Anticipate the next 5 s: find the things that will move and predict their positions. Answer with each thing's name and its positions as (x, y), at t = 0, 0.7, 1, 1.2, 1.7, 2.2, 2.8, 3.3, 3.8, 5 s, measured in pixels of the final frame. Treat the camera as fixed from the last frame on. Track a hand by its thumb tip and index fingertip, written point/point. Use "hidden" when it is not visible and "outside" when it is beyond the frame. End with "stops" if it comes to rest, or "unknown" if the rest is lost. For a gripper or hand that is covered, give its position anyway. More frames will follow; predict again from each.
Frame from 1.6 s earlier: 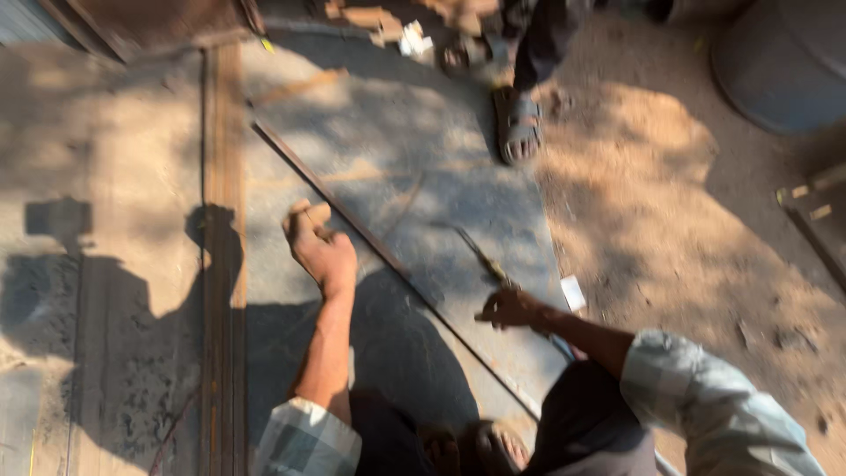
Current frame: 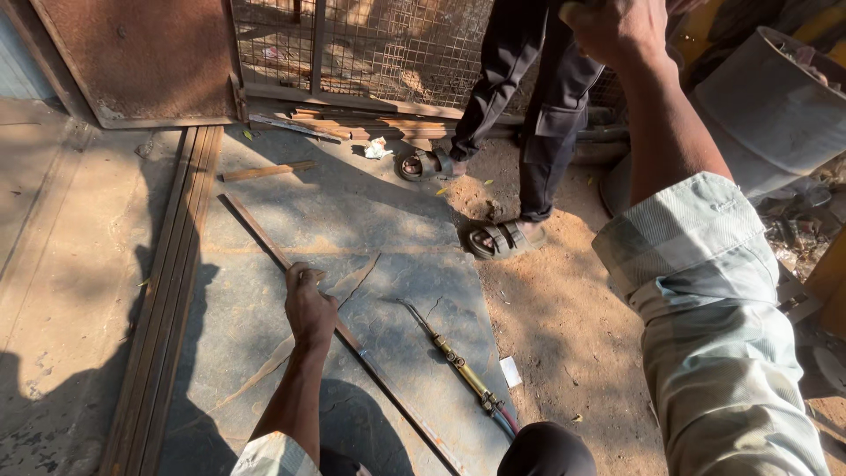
left hand: (322, 294)/(322, 275) (330, 296)/(326, 275) (315, 297)/(316, 277) (315, 302)/(313, 281) (315, 305)/(312, 284) (316, 305)/(310, 282) (311, 304)/(306, 282) (311, 300)/(312, 278) (314, 295)/(316, 275) (275, 325)/(278, 315)
right hand: (578, 8)/(590, 5) (511, 65)/outside (415, 342)/(384, 287) (401, 403)/(369, 350) (406, 424)/(381, 381) (409, 423)/(385, 383) (407, 422)/(381, 381) (400, 414)/(375, 374) (400, 414)/(377, 377) outside/(476, 457)

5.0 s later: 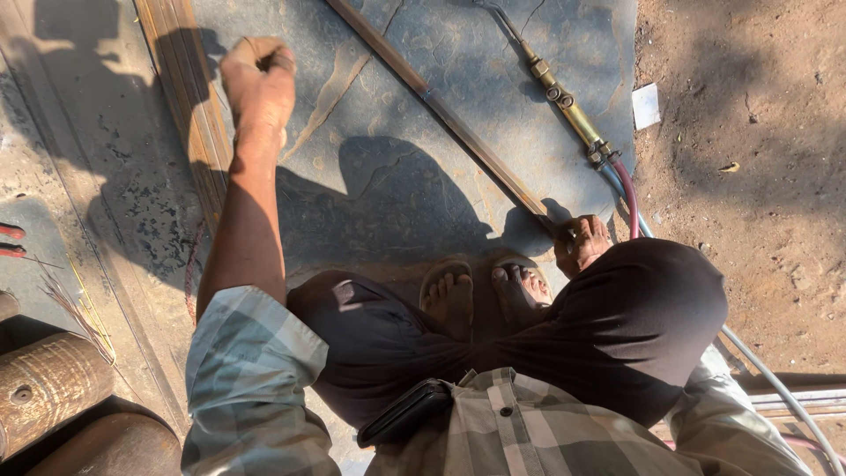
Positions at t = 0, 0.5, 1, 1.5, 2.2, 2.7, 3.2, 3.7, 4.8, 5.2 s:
brass gas welding torch: (568, 108) (568, 108) (568, 108) (568, 108) (638, 130) (726, 154) (769, 267) (682, 174) (525, 209) (568, 161)
teal lighter: hidden hidden hidden hidden (355, 376) (359, 313) (363, 236) (369, 139) (395, 158) (363, 188)
thin filler wire: hidden (295, 102) (324, 76) (312, 77) hidden hidden hidden hidden hidden hidden
left hand: (290, 60)/(289, 45) (350, 98)/(365, 69) (371, 85)/(397, 61) (358, 88)/(379, 46) (328, 375)/(319, 367) (373, 382)/(367, 376) (333, 246)/(327, 246) (382, 128)/(375, 121) (398, 154)/(395, 148) (357, 194)/(355, 182)
right hand: (551, 234)/(561, 213) (548, 236)/(563, 217) (541, 234)/(554, 213) (568, 196)/(580, 168) (639, 115)/(623, 109) (730, 158)/(731, 157) (754, 256)/(750, 281) (638, 188)/(636, 181) (523, 228)/(539, 228) (554, 178)/(562, 187)

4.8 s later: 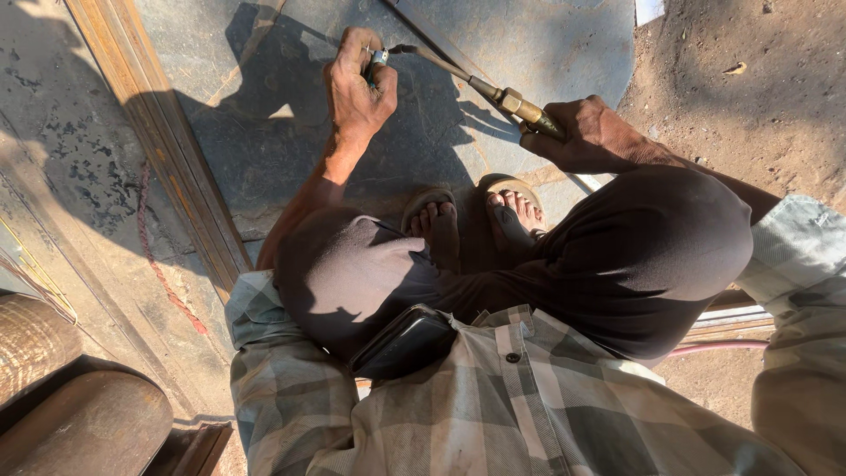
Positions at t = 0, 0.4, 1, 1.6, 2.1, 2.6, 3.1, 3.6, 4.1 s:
brass gas welding torch: (531, 115) (581, 52) (547, 32) (537, 28) stops
teal lighter: (377, 61) (342, 109) (304, 172) stops
left hand: (379, 60)/(376, 52) (336, 119)/(332, 103) (151, 13)/(162, 20) (364, 35)/(349, 19) (367, 32)/(359, 21) (366, 39)/(358, 28) (368, 41)/(359, 29) stops
right hand: (526, 142)/(543, 142) (562, 81)/(569, 93) (540, 45)/(532, 63) (528, 36)/(523, 55) (527, 39)/(529, 58) stops

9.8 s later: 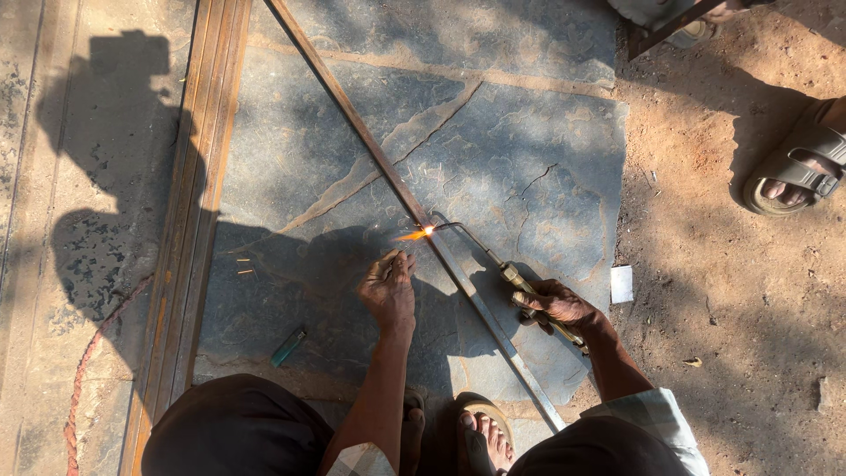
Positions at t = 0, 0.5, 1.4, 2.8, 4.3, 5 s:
right hand: (518, 295)/(517, 304) (519, 296)/(517, 304) (524, 294)/(525, 302) (518, 302)/(530, 316) stops

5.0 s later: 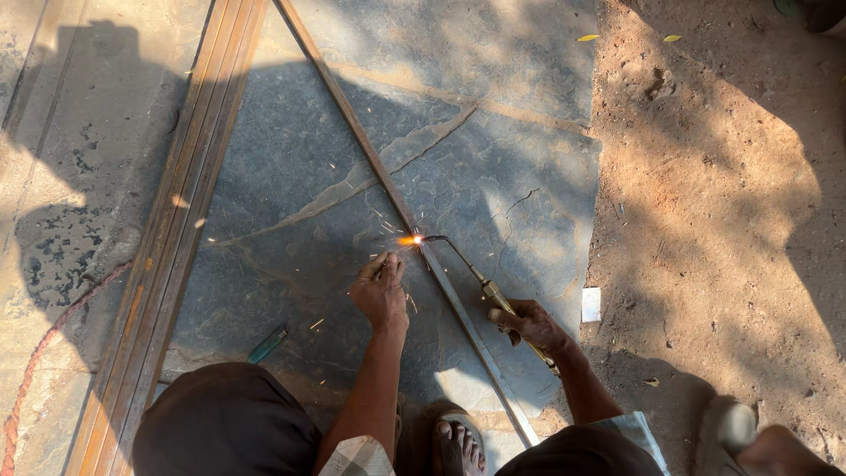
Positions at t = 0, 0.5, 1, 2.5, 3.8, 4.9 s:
brass gas welding torch: (505, 307) (506, 308) (503, 305) (568, 322) (516, 308) (513, 306)
left hand: (392, 251)/(390, 244) (392, 253)/(392, 247) (391, 253)/(390, 249) (473, 294)/(454, 307) (398, 261)/(398, 257) (397, 261)/(397, 258)
right hand: (492, 313)/(501, 328) (492, 313)/(500, 329) (492, 312)/(496, 324) (553, 335)/(543, 332) (504, 308)/(505, 322) (503, 307)/(504, 325)

